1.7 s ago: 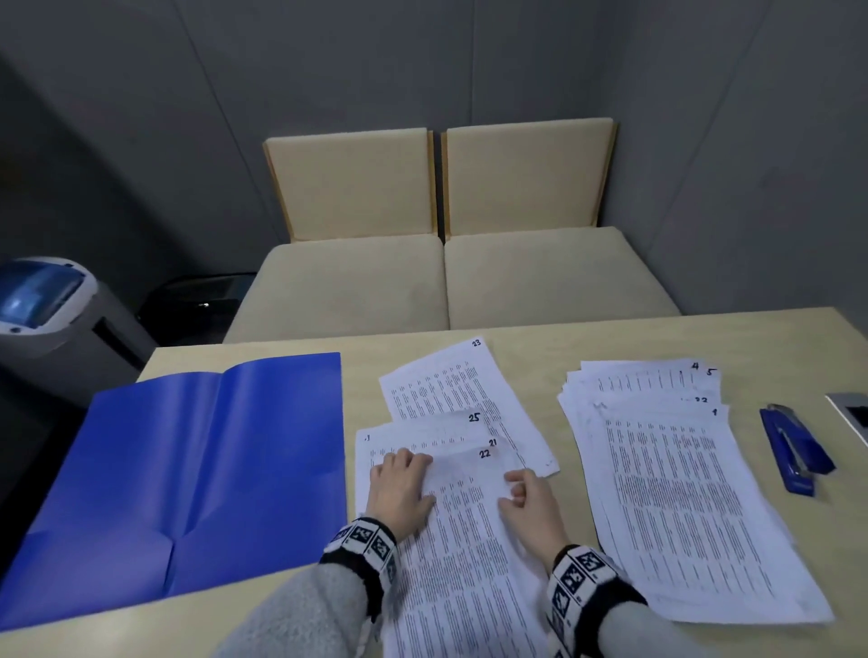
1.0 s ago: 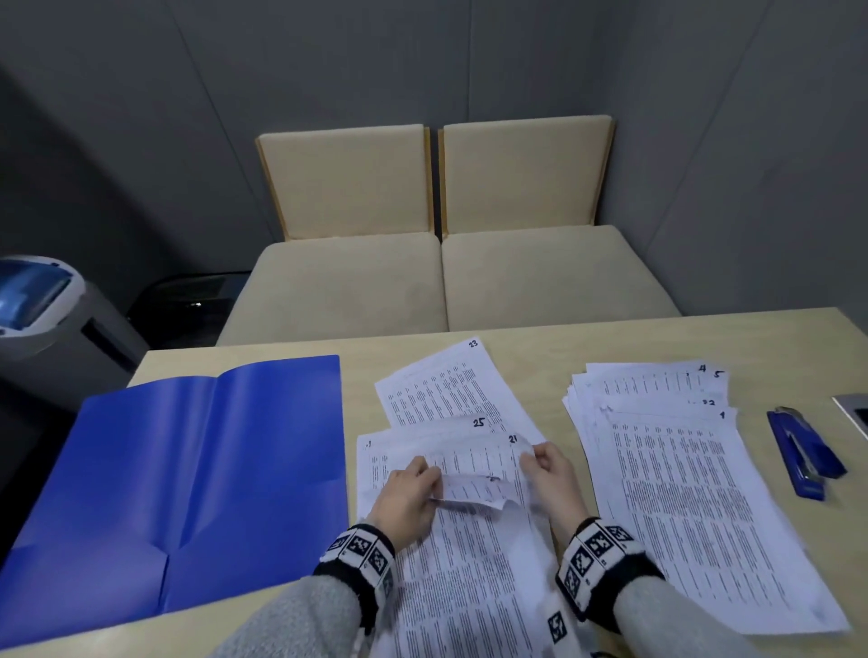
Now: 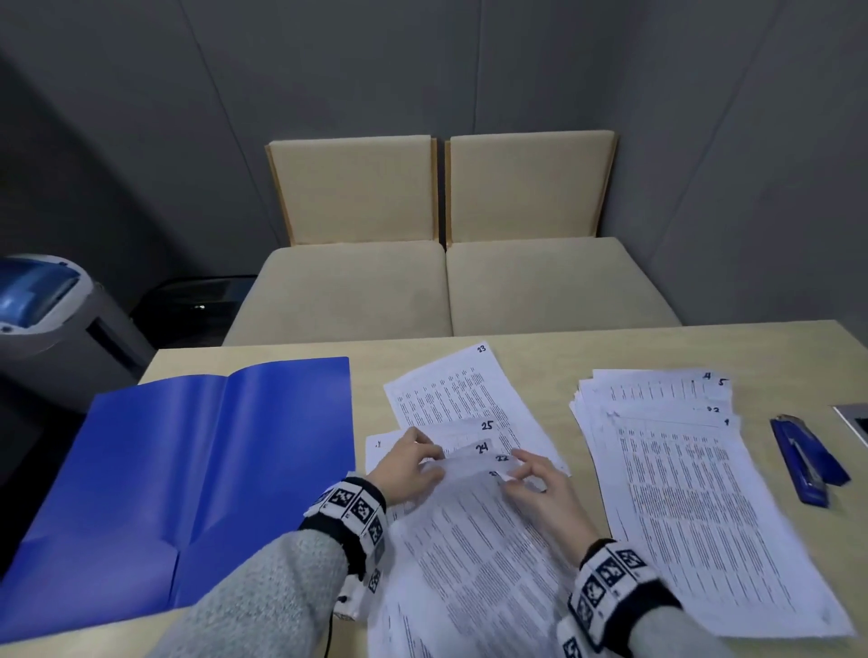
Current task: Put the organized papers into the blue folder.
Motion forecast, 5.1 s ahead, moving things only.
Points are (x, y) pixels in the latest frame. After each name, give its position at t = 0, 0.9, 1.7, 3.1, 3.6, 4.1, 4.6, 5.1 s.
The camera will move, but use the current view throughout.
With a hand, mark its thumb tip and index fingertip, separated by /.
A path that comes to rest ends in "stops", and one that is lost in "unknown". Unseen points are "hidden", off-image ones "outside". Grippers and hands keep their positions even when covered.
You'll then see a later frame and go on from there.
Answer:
thick stack of printed papers: (703, 510) (703, 510) (703, 510) (703, 510) (703, 510) (703, 510) (703, 510) (678, 504)
thin stack of printed papers: (468, 556) (476, 543) (467, 548) (455, 545) (452, 550) (469, 408) (457, 387) (471, 463)
printed sheet numbered 21: (475, 563) (488, 561) (488, 567) (467, 558) (459, 567) (474, 436) (458, 394) (469, 464)
printed sheet numbered 23: (464, 400) (473, 400) (376, 292) hidden hidden hidden hidden hidden
left hand: (443, 466)/(443, 463) (428, 409)/(396, 360) (292, 291)/(293, 295) (376, 481)/(344, 460) (388, 523)/(355, 502) (416, 406)/(401, 400) (426, 421)/(404, 403) (414, 464)/(416, 448)
right hand: (502, 487)/(511, 491) (519, 492)/(523, 497) (517, 497)/(531, 500) (511, 487)/(532, 461) (497, 528)/(511, 517) (529, 407)/(528, 382) (523, 384)/(547, 367) (712, 522)/(776, 501)

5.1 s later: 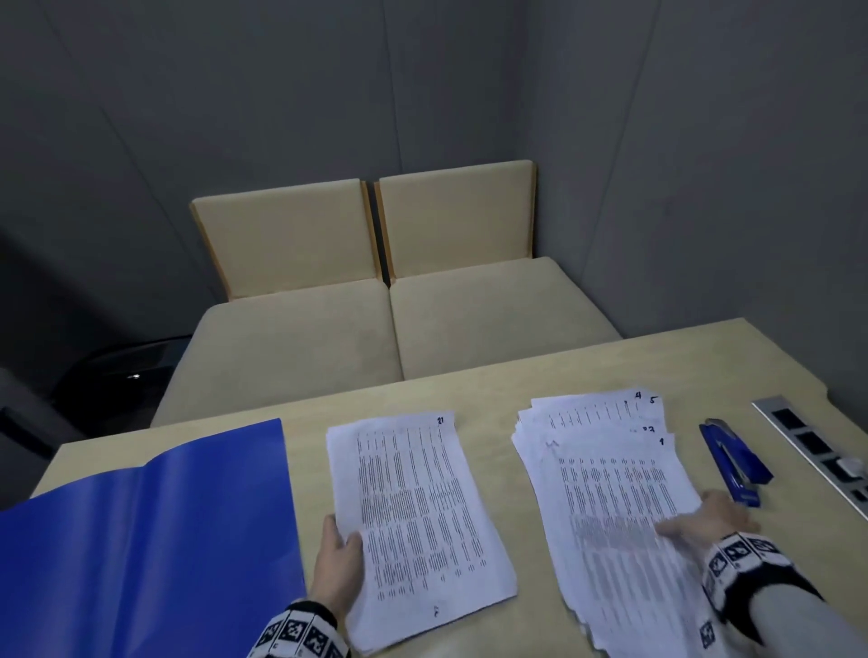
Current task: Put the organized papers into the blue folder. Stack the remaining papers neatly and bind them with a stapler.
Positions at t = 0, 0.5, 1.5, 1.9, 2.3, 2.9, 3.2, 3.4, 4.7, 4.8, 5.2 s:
thick stack of printed papers: (624, 529) (608, 525) (439, 520) (417, 431) (414, 474) (419, 482) (428, 480) (427, 489) (420, 497) stops
left hand: (353, 536)/(355, 516) (358, 551)/(356, 526) (386, 515)/(371, 478) (356, 430)/(340, 400) (385, 460)/(345, 432) (371, 456)/(354, 433) (377, 457)/(366, 426) (371, 446)/(389, 414) (349, 458)/(303, 439) (348, 452)/(305, 434) (318, 432)/(322, 451)
right hand: (659, 542)/(714, 508) (651, 537)/(672, 529) (494, 521)/(503, 497) (475, 390)/(469, 368) (458, 438)/(482, 399) (492, 416)/(470, 368) (504, 414)/(481, 373) (490, 418)/(494, 340) (507, 447)/(521, 400) (502, 453)/(494, 407) (512, 452)/(501, 429)

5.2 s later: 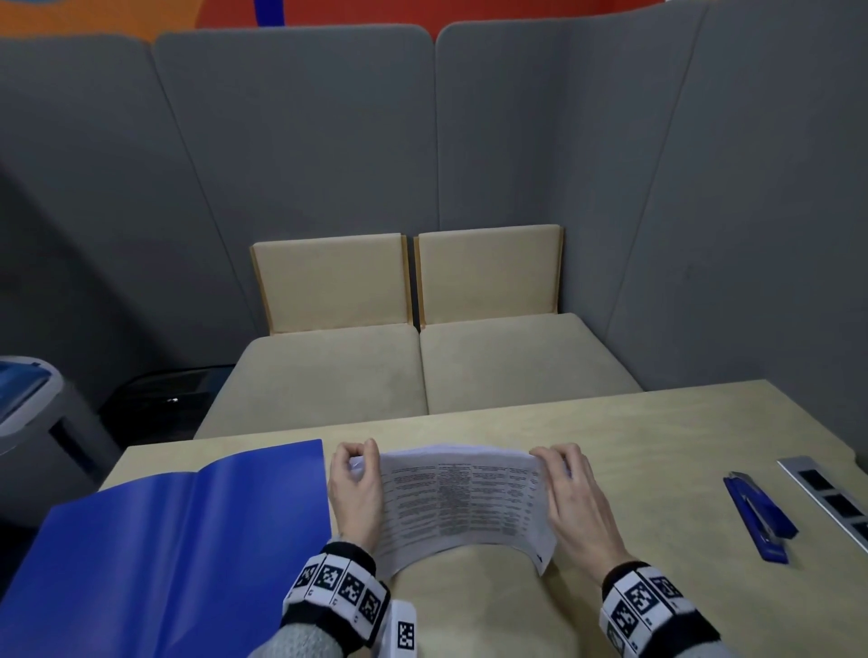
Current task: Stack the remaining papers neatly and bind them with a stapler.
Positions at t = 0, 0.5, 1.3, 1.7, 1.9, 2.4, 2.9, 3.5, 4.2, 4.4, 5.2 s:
thick stack of printed papers: (458, 505) (460, 501) (465, 481) (459, 485) (459, 469) (464, 489) (464, 488) (467, 488) (468, 506) (454, 477) (473, 496)
left hand: (371, 440)/(372, 458) (386, 445)/(379, 466) (452, 435)/(457, 418) (408, 450)/(402, 437) (407, 464)/(397, 442) (407, 468)/(367, 415) (410, 452)/(415, 416) (407, 446)/(413, 432) (408, 443)/(402, 441) (412, 421)/(419, 417) (393, 477)/(376, 450)
right hand: (541, 475)/(532, 452) (540, 475)/(528, 462) (542, 474)/(601, 428) (503, 434)/(495, 424) (505, 431)/(495, 420) (533, 468)/(513, 402) (528, 450)/(510, 406) (535, 451)/(515, 412) (537, 433)/(531, 442) (512, 434)/(527, 382) (542, 488)/(539, 472)

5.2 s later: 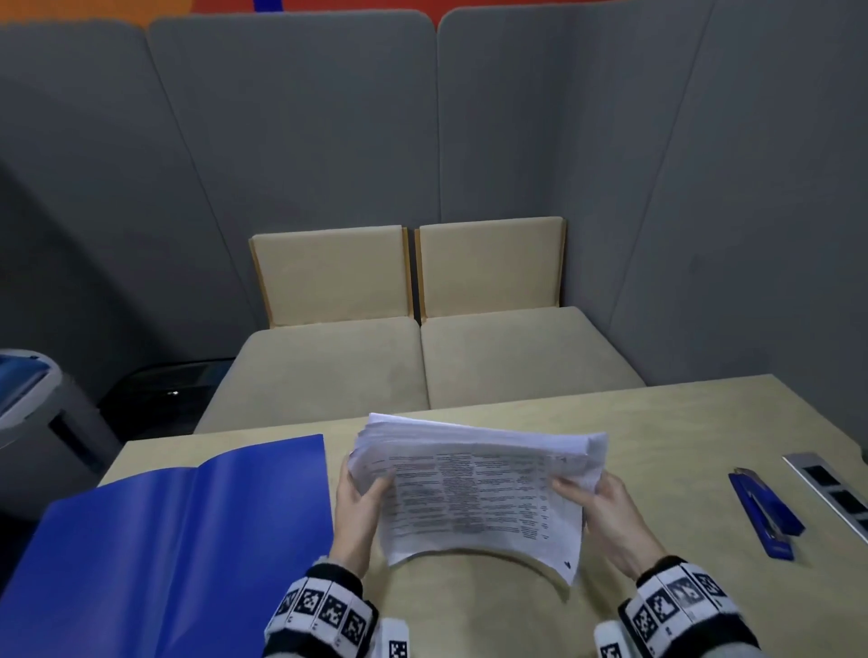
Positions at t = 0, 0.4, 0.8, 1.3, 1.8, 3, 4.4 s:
thick stack of printed papers: (477, 494) (468, 490) (463, 489) (467, 487) (466, 491) (441, 480) (471, 596)
left hand: (396, 474)/(379, 447) (389, 471)/(385, 466) (387, 458)/(383, 457) (388, 441)/(384, 452) (369, 435)/(379, 453) (518, 456)/(528, 444) (425, 519)/(417, 526)
right hand: (549, 487)/(544, 470) (536, 489)/(536, 471) (555, 467)/(547, 445) (552, 469)/(543, 458) (551, 467)/(540, 462) (554, 461)/(544, 444) (519, 502)/(529, 497)

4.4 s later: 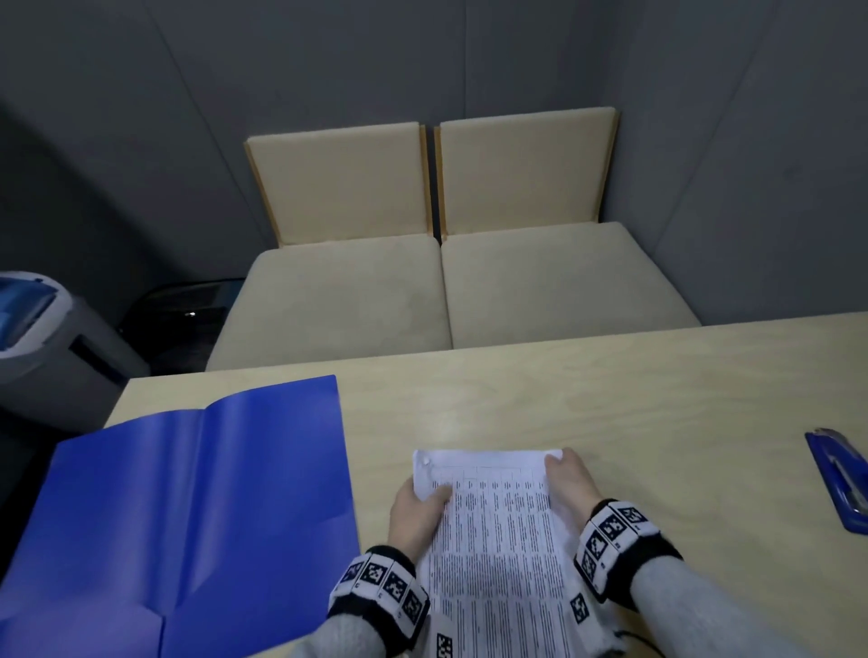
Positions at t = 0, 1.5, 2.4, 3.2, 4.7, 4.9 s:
thick stack of printed papers: (499, 556) (510, 556) (498, 581) (496, 586) (484, 578) (487, 578)
blue stapler: (841, 478) (639, 381) (443, 424) (437, 426) (432, 426) (430, 423)
left hand: (450, 479)/(440, 482) (423, 457)/(423, 464) (424, 461)/(428, 476) (421, 463)/(422, 469) (439, 473)/(431, 466) (440, 492)/(429, 464)
right hand: (555, 459)/(566, 451) (623, 387)/(625, 391) (431, 419)/(450, 417) (424, 421)/(442, 425) (419, 423)/(435, 427) (415, 418)/(430, 425)

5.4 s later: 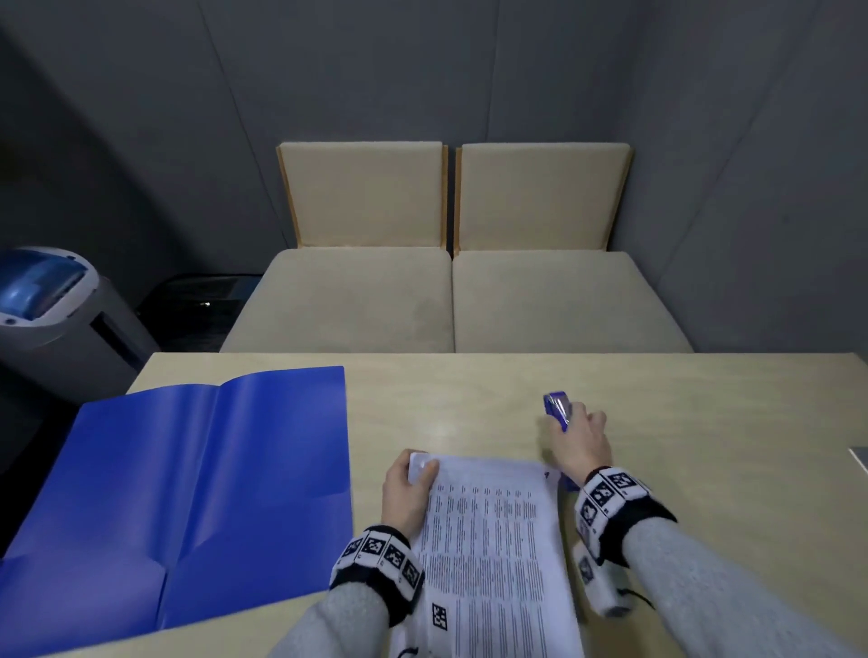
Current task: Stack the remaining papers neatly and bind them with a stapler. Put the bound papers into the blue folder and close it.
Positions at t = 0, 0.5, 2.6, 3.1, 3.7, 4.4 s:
thick stack of printed papers: (491, 559) (484, 563) (348, 407) (317, 433) (334, 461) (330, 472)
blue stapler: (562, 423) (667, 519) stops
left hand: (438, 460)/(431, 472) (419, 456)/(415, 470) (275, 556)/(297, 536) (305, 535)/(299, 531) (277, 471)/(261, 466) (264, 493)/(256, 496)
right hand: (551, 415)/(565, 415) (556, 469)/(554, 438) (376, 441)/(384, 443) (360, 454)/(362, 430) (397, 444)/(417, 438) (410, 450)/(406, 456)

